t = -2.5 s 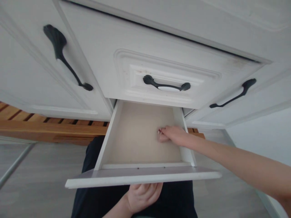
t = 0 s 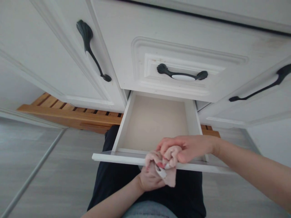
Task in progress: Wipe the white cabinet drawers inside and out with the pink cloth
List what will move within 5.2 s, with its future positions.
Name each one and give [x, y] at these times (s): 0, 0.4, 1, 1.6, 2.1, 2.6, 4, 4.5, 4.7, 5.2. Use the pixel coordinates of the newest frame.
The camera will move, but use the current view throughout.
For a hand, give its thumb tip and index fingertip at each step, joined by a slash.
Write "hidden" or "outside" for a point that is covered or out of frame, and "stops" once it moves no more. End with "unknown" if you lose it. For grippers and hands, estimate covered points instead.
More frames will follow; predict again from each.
pink cloth: [164, 165] hidden hidden [190, 194] [150, 140] [130, 97] [136, 109] [182, 118] [176, 115] [128, 109]
white drawer with black handle: [157, 145] [157, 149] [163, 125] [165, 108] stops
left hand: [165, 170]/[167, 167] [166, 170]/[170, 170] [166, 141]/[171, 137] [163, 119]/[170, 110] unknown

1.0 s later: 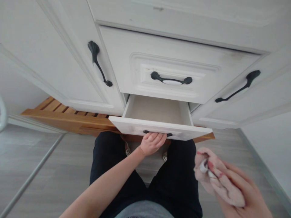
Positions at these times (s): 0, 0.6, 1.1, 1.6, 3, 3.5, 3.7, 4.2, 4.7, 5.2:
pink cloth: hidden [182, 183] [146, 135] [129, 99] [135, 111] [177, 119] [171, 115] [127, 111] [154, 120] [181, 121]
white drawer with black handle: [159, 124] [161, 109] stops
left hand: [162, 140]/[167, 136] [160, 120]/[166, 112] unknown

